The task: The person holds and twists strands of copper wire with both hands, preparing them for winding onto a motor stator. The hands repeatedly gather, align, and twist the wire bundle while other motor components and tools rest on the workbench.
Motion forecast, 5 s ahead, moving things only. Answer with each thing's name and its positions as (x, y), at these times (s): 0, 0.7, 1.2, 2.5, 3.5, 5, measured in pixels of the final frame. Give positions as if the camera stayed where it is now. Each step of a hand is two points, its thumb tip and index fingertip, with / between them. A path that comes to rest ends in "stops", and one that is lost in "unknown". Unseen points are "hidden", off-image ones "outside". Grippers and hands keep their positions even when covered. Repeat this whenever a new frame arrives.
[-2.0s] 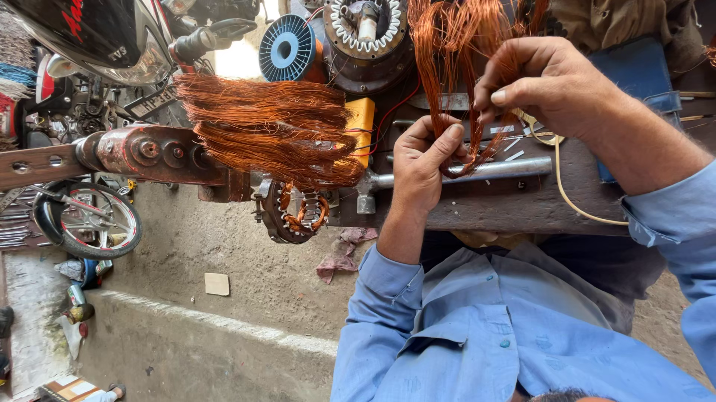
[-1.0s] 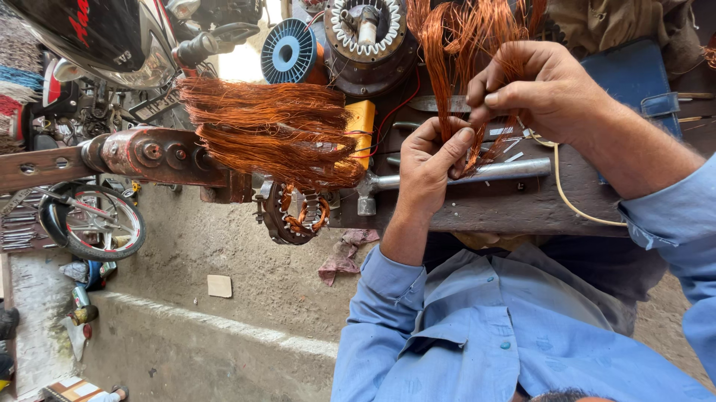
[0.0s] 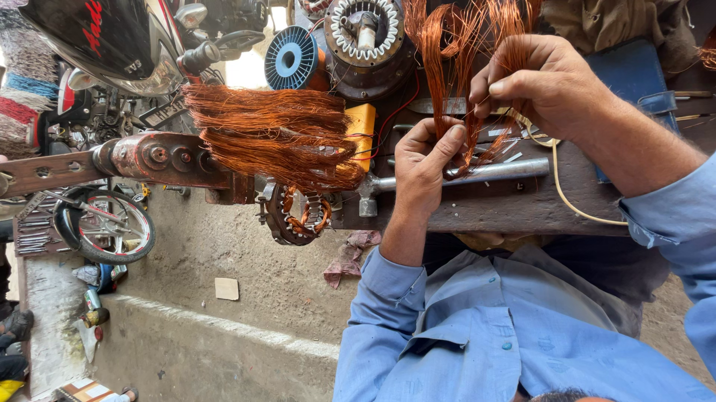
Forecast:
right hand: (494, 86)/(494, 80) (481, 101)/(482, 97) (489, 84)/(480, 81) (484, 90)/(474, 78) (474, 110)/(472, 107) (468, 119)/(463, 114)

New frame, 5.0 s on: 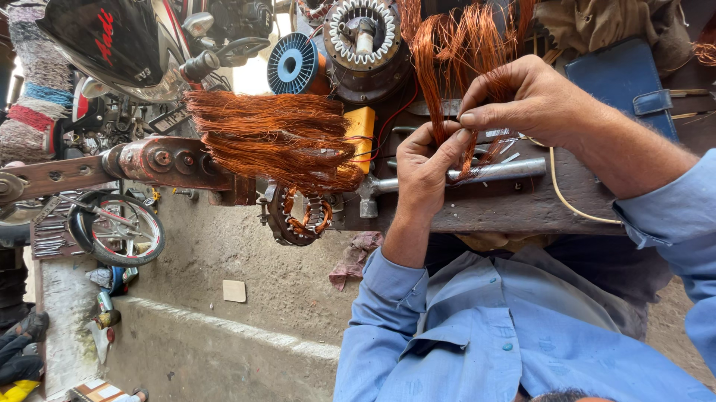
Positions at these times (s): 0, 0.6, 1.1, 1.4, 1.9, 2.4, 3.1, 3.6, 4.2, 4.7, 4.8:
left hand: (461, 138)/(461, 128) (455, 136)/(456, 128) (456, 132)/(457, 126) (454, 131)/(457, 125) (452, 132)/(456, 126) (451, 131)/(455, 124) (454, 135)/(458, 126) (455, 136)/(458, 126) (452, 134)/(454, 125) stops
right hand: (469, 120)/(464, 115) (478, 120)/(471, 118) (482, 108)/(477, 104) (487, 100)/(470, 84) (492, 89)/(491, 92) (484, 83)/(479, 80) (473, 115)/(467, 109) (475, 103)/(466, 99) (481, 97)/(474, 96) (484, 97)/(486, 84) (483, 90)/(472, 78)

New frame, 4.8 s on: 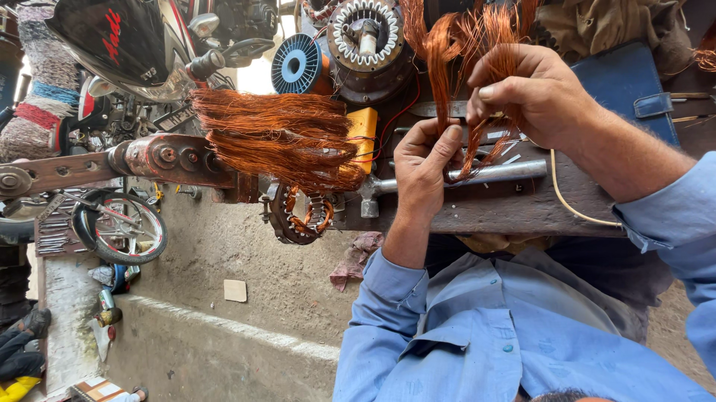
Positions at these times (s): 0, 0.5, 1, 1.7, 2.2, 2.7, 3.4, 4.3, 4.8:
left hand: (454, 132)/(456, 122) (451, 133)/(457, 126) (458, 137)/(461, 128) (456, 136)/(459, 125) (459, 137)/(458, 128) (464, 139)/(462, 124) (462, 140)/(461, 130) (465, 145)/(457, 134) (469, 144)/(457, 134)
right hand: (485, 92)/(475, 80) (476, 103)/(474, 99) (478, 101)/(471, 89) (497, 85)/(494, 82) (489, 97)/(478, 88) (487, 94)/(478, 90) (488, 95)/(490, 88) (481, 118)/(466, 113) (475, 120)/(468, 109)

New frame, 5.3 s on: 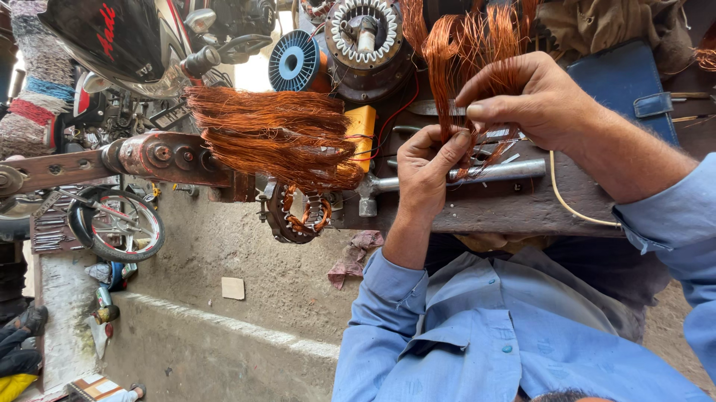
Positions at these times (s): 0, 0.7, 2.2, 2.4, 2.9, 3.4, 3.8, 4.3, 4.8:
left hand: (459, 140)/(462, 132) (458, 137)/(459, 130) (446, 136)/(448, 127) (454, 140)/(455, 129) (439, 134)/(441, 127) (433, 134)/(436, 129) (448, 136)/(449, 128) stops
right hand: (478, 109)/(466, 99) (480, 97)/(481, 97) (482, 107)/(476, 100) (475, 107)/(465, 99) (470, 113)/(464, 108) (476, 119)/(466, 115) (470, 117)/(461, 111) (474, 110)/(464, 101) (474, 113)/(467, 106)

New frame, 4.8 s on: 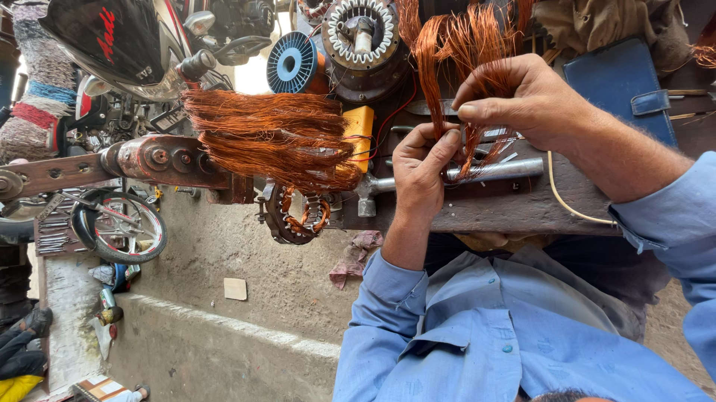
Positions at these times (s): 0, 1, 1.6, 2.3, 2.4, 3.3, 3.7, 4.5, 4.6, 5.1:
copper wire coil bundle: (470, 42) (476, 35) (484, 32) (483, 37) (484, 38) (479, 39) (474, 42) stops
left hand: (450, 138)/(452, 128) (453, 137)/(453, 122) (446, 133)/(448, 118) (450, 133)/(450, 116) (451, 134)/(453, 119) (448, 134)/(452, 130) (443, 133)/(448, 126) stops
right hand: (472, 112)/(466, 105) (487, 91)/(476, 95) (477, 93)/(475, 93) (474, 104)/(465, 91) (472, 108)/(465, 99) (471, 101)/(465, 100) (470, 108)/(462, 104) (468, 118)/(462, 113) stops

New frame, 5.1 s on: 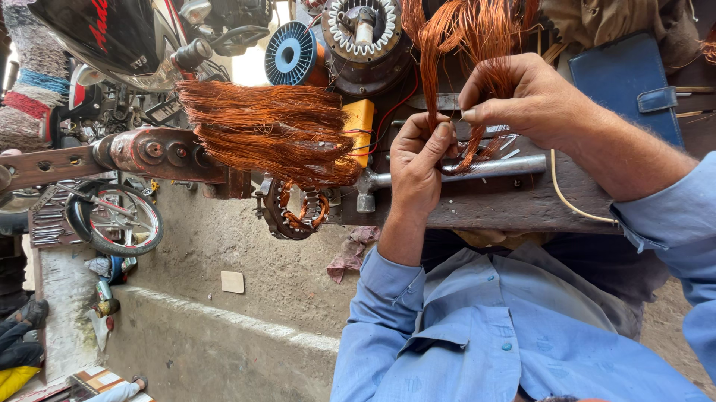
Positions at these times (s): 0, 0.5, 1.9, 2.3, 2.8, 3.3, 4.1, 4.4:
left hand: (443, 128)/(447, 122) (451, 133)/(453, 121) (449, 132)/(452, 123) (452, 134)/(454, 123) (457, 133)/(461, 121) (443, 127)/(448, 119) stops
right hand: (469, 115)/(465, 107) (468, 114)/(462, 112) (466, 108)/(459, 104) (481, 100)/(468, 87) (476, 90)/(470, 85) (472, 92)/(470, 91) (473, 105)/(466, 97) (470, 104)/(463, 99)

